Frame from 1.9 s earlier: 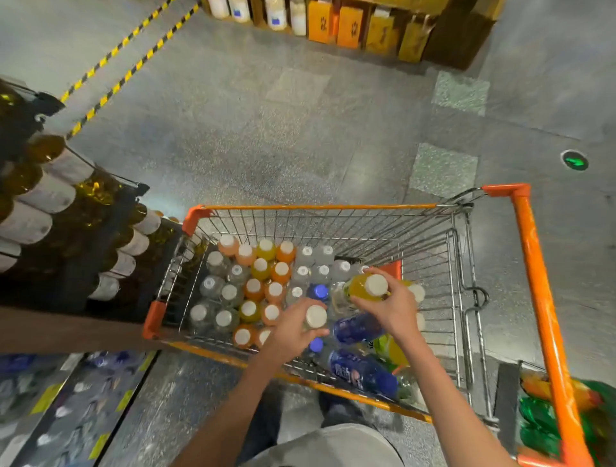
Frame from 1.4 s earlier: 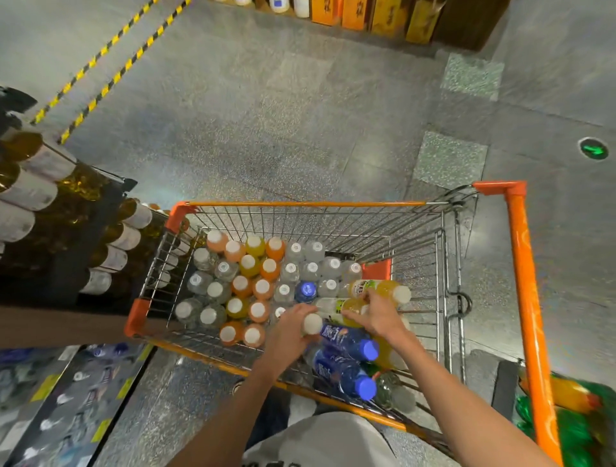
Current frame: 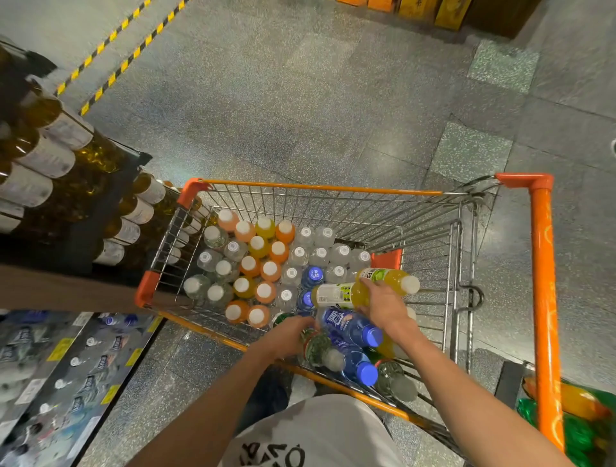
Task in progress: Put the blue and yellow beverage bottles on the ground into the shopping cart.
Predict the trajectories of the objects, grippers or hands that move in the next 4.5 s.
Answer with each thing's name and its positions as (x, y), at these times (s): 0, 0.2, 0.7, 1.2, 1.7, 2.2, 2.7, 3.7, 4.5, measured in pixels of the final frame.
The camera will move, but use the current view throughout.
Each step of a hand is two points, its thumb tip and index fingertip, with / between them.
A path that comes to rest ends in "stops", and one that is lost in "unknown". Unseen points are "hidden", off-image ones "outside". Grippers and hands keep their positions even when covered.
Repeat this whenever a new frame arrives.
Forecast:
left hand: (310, 347)/(317, 327) (309, 346)/(314, 326) (297, 326)/(305, 315) (201, 366)/(202, 362) outside outside outside outside outside
right hand: (357, 308)/(361, 274) (364, 306)/(362, 274) (373, 302)/(365, 272) (236, 334)/(229, 330) outside outside outside outside outside

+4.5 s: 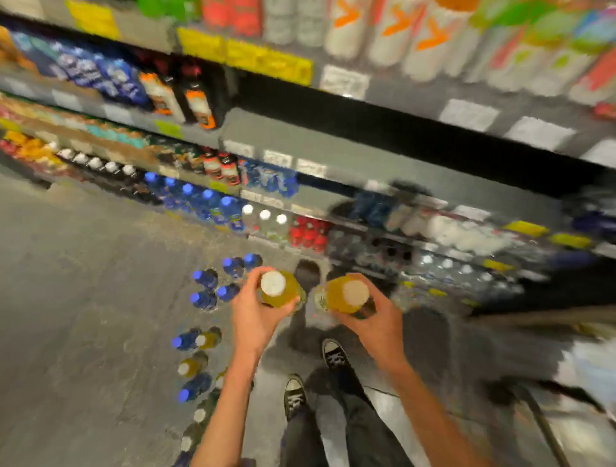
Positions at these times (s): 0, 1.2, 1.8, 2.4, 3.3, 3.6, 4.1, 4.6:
yellow drink bottle with white cap: (280, 290) outside outside outside outside outside outside outside
yellow drink bottle with white cap: (341, 295) outside outside outside outside outside outside outside
left hand: (298, 305)/(276, 278) outside outside outside outside outside outside outside
right hand: (332, 315)/(346, 281) outside outside outside outside outside outside outside

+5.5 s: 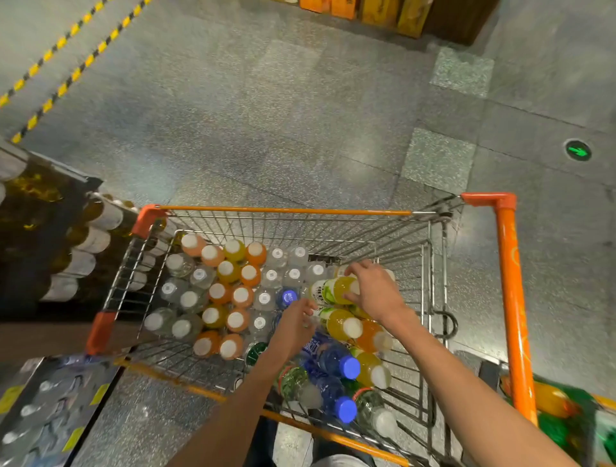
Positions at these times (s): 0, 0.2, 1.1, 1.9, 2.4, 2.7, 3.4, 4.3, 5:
left hand: (308, 324)/(315, 310) (276, 322)/(277, 316) outside outside outside outside outside unknown
right hand: (342, 295)/(347, 274) (309, 286)/(312, 278) outside outside outside outside outside unknown

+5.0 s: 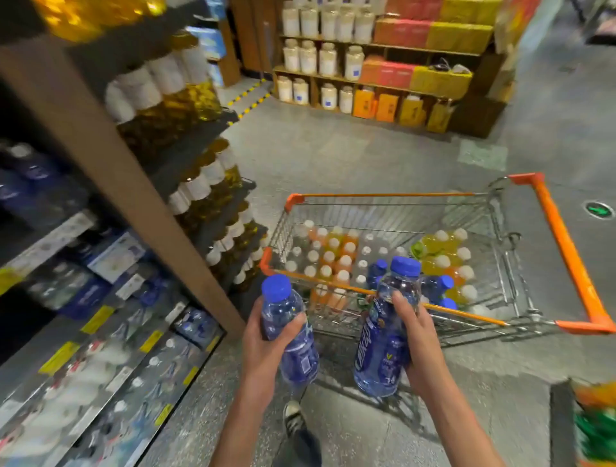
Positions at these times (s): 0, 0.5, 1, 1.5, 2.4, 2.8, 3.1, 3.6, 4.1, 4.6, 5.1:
blue drink bottle with blue cap: (290, 330) (361, 247) (388, 253) (401, 275) (401, 280) stops
blue drink bottle with blue cap: (387, 327) (439, 253) (417, 244) (396, 260) (399, 261) (403, 265) stops
left hand: (311, 318)/(285, 295) (384, 225)/(364, 210) (404, 254)/(394, 233) (416, 278)/(406, 257) (416, 287)/(398, 281) (349, 262)/(347, 263) (294, 309)/(294, 309) outside outside outside outside
right hand: (389, 299)/(383, 287) (434, 214)/(438, 217) (415, 239)/(424, 222) (413, 260)/(413, 245) (415, 255)/(415, 241) (378, 229)/(377, 224) (317, 264)/(314, 259) outside outside outside outside

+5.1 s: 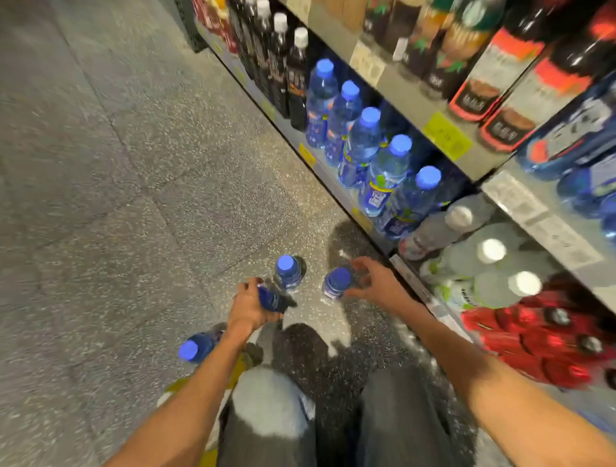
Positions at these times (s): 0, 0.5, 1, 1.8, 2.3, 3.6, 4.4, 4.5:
blue drink bottle with blue cap: (269, 298) (270, 301) (422, 363) hidden hidden hidden hidden hidden
blue drink bottle with blue cap: (337, 283) (353, 286) outside hidden hidden hidden hidden hidden

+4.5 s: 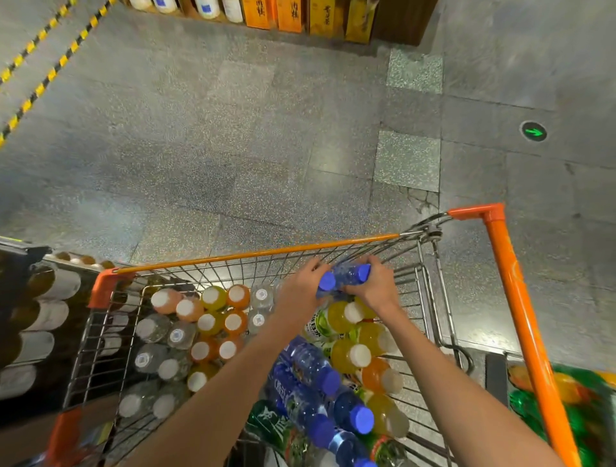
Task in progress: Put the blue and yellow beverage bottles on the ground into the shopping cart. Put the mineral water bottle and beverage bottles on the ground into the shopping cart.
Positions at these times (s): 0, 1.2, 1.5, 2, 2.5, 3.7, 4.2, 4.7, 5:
blue drink bottle with blue cap: (351, 274) (332, 283) (332, 283) (332, 283) hidden hidden hidden hidden hidden
left hand: (325, 301)/(328, 274) (297, 302)/(293, 294) (204, 392)/(198, 390) outside unknown
right hand: (339, 293)/(358, 269) (343, 279)/(343, 270) (241, 347)/(234, 342) outside unknown

